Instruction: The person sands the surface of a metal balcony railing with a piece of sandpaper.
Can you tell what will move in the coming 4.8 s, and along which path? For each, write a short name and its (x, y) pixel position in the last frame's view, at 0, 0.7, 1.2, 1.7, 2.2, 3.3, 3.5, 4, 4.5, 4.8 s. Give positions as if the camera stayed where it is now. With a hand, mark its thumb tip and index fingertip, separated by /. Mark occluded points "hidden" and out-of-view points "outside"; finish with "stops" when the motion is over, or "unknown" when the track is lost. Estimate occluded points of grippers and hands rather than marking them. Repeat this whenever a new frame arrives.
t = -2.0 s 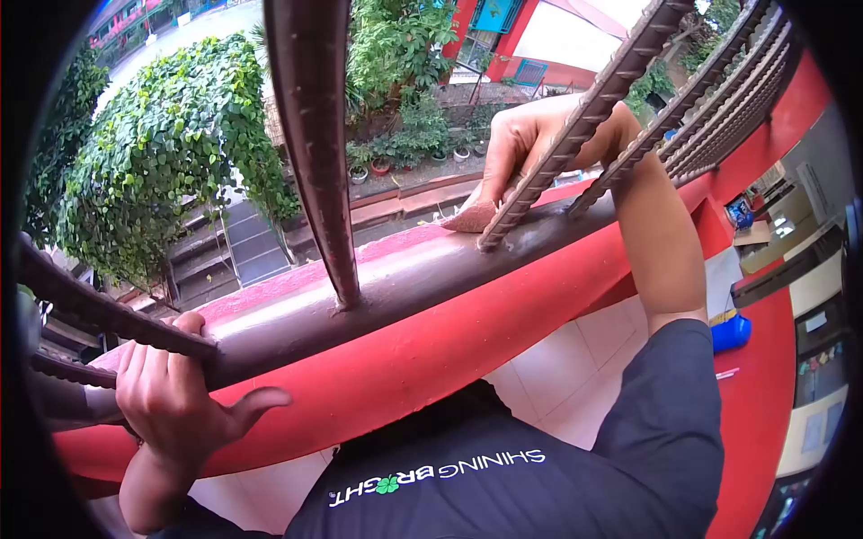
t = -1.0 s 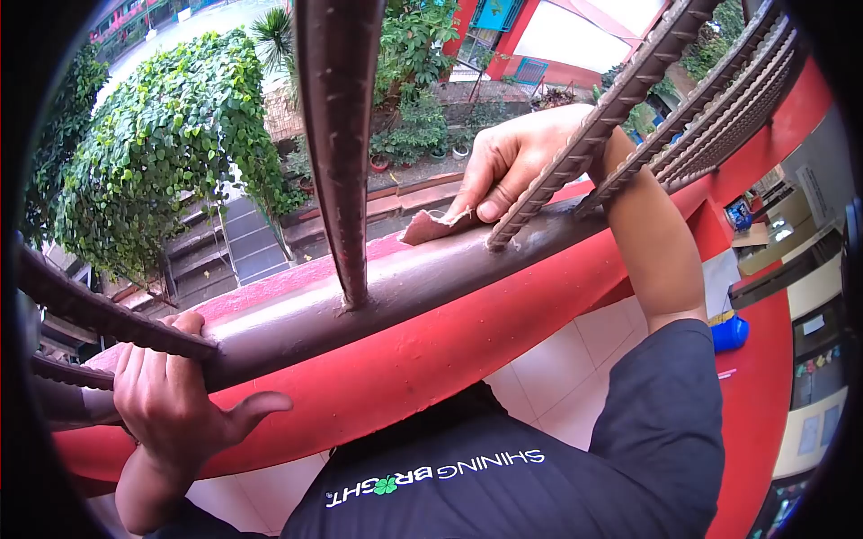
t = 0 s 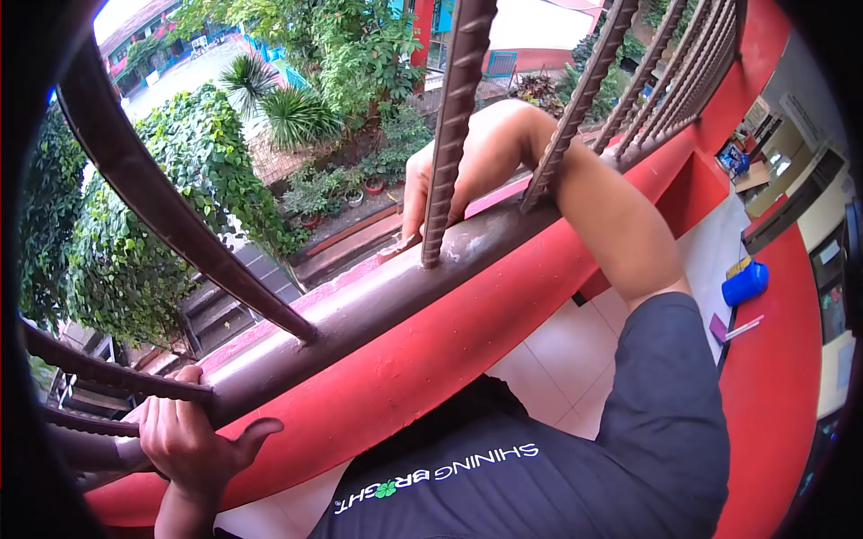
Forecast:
piece of brown sandpaper: (401, 247) (382, 251) (386, 250) (409, 243) (387, 249) (405, 244) (410, 239) (495, 197) (653, 220) (594, 224)
left hand: (284, 423)/(190, 370) (280, 430)/(185, 373) (267, 402)/(190, 371) (262, 405)/(191, 368) (253, 401)/(189, 370) (240, 401)/(186, 374) unknown
right hand: (435, 245)/(419, 245) (423, 240)/(392, 238) (426, 236)/(401, 231) (468, 224)/(433, 218) (427, 233)/(395, 232) (433, 235)/(415, 238) (444, 220)/(429, 226) (500, 197)/(496, 196) (666, 231)/(666, 205) (603, 231)/(608, 206)

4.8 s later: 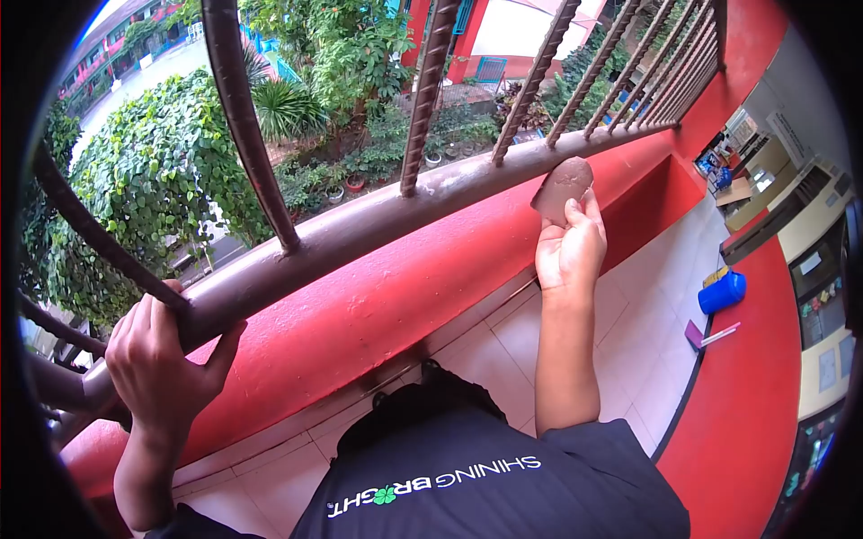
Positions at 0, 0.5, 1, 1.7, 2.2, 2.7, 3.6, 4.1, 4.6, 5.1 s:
piece of brown sandpaper: (562, 191) (529, 192) (497, 188) (467, 163) (420, 180) (323, 208) (308, 307) (420, 193) (371, 188) (517, 227)
left hand: (226, 321)/(176, 294) (228, 321)/(177, 291) (224, 328)/(173, 292) (221, 329)/(174, 292) (226, 327)/(173, 289) (212, 330)/(174, 291) (187, 312)/(170, 312) (184, 315)/(172, 305) (181, 311)/(168, 290) (186, 313)/(173, 301)
right hand: (570, 196)/(576, 177) (575, 177)/(527, 151) (574, 174)/(507, 145) (558, 167)/(469, 140) (523, 162)/(420, 164) (459, 189)/(313, 200) (336, 308)/(299, 255) (429, 230)/(402, 179) (443, 237)/(384, 196) (521, 248)/(522, 196)

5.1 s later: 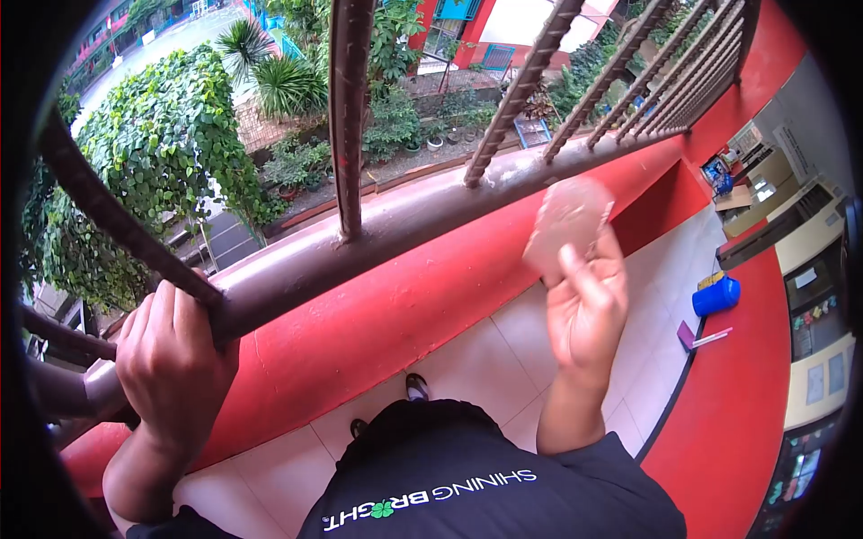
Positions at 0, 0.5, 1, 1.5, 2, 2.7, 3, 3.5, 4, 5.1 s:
piece of brown sandpaper: (568, 226) (355, 259) (326, 274) (411, 241) (435, 228) (327, 282) (324, 290) (414, 237) (568, 309) (359, 257)
left hand: (208, 304)/(194, 291) (213, 298)/(190, 272) (218, 296)/(190, 258) (196, 295)/(193, 303) (205, 293)/(192, 289) (219, 296)/(190, 259) (220, 299)/(189, 261) (210, 297)/(191, 280) (202, 292)/(194, 275) (198, 290)/(197, 292)
right hand: (572, 248)/(573, 197) (392, 337)/(351, 254) (369, 340)/(330, 261) (413, 319)/(387, 225) (435, 301)/(424, 207) (348, 342)/(325, 270) (340, 355)/(321, 278) (399, 308)/(410, 217) (569, 332)/(585, 293) (375, 326)/(358, 245)

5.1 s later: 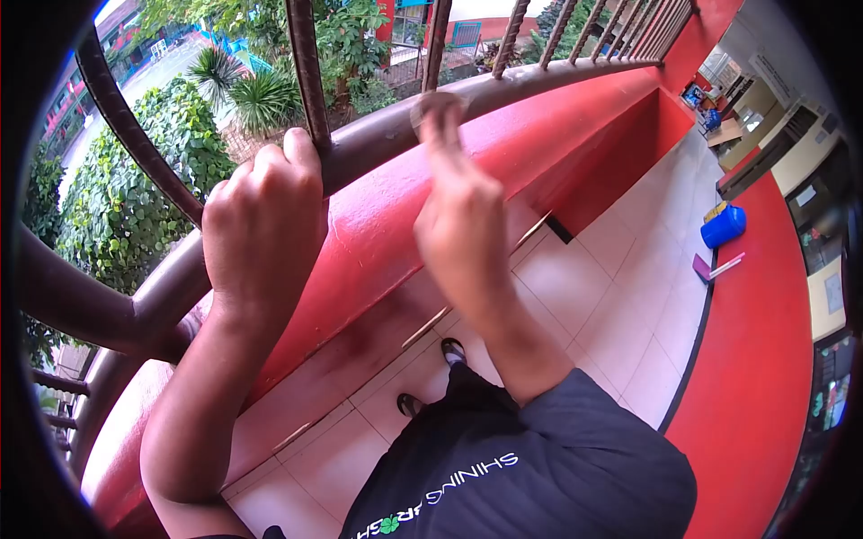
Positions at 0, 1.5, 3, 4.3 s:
piece of brown sandpaper: (438, 110) (476, 100) (450, 104) (485, 73)
left hand: (292, 161)/(287, 167) (288, 164)/(289, 175) (312, 173)/(284, 164) (316, 178)/(276, 155)
right hand: (452, 171)/(438, 100) (478, 170)/(473, 93) (472, 158)/(441, 98) (500, 78)/(486, 45)

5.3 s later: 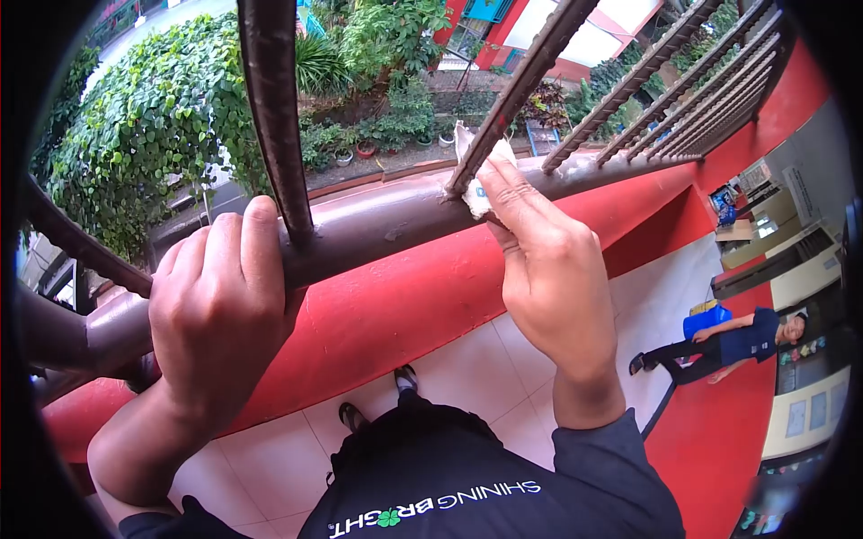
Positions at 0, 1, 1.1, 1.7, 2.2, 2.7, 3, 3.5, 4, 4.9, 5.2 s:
piece of brown sandpaper: (480, 168) (478, 172) (479, 184) (542, 244) (464, 166) (440, 156) (443, 162) (584, 249) (451, 163) (502, 153) (578, 183)
left hand: (280, 243)/(256, 210) (250, 248)/(238, 220) (252, 248)/(236, 221) (263, 253)/(237, 219) (268, 256)/(238, 215) (286, 267)/(242, 220) (280, 268)/(240, 223) (274, 263)/(239, 214) (276, 269)/(237, 220) (274, 267)/(242, 213) (258, 253)/(238, 225)
right hand: (501, 225)/(479, 160) (451, 246)/(462, 182) (444, 251)/(456, 183) (571, 277)/(566, 232) (455, 218)/(438, 197) (468, 218)/(448, 183) (470, 211)/(459, 184) (611, 270)/(591, 244) (459, 206)/(456, 166) (482, 208)/(469, 181) (626, 207)/(588, 199)

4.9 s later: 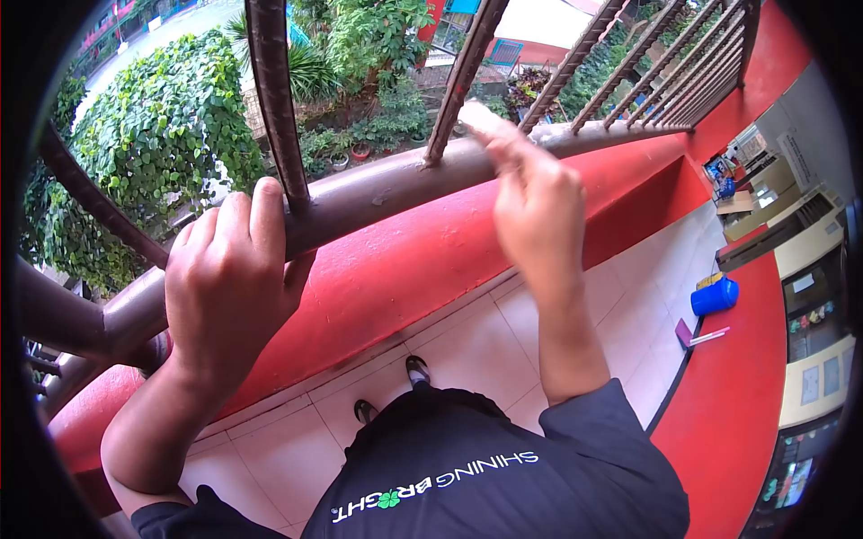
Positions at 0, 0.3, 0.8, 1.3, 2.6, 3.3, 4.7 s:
piece of brown sandpaper: (483, 121) (554, 143) (602, 269) (585, 279) (532, 125) (468, 126) (470, 136)
left hand: (293, 235)/(265, 186) (279, 222)/(262, 196) (289, 226)/(263, 184) (288, 231)/(266, 209) (296, 236)/(265, 206) (296, 236)/(263, 203) (296, 237)/(265, 199)
right hand: (471, 169)/(457, 148) (598, 157)/(566, 157) (614, 290)/(597, 277) (605, 297)/(592, 280) (551, 177)/(543, 135) (481, 165)/(466, 147) (488, 185)/(479, 147)

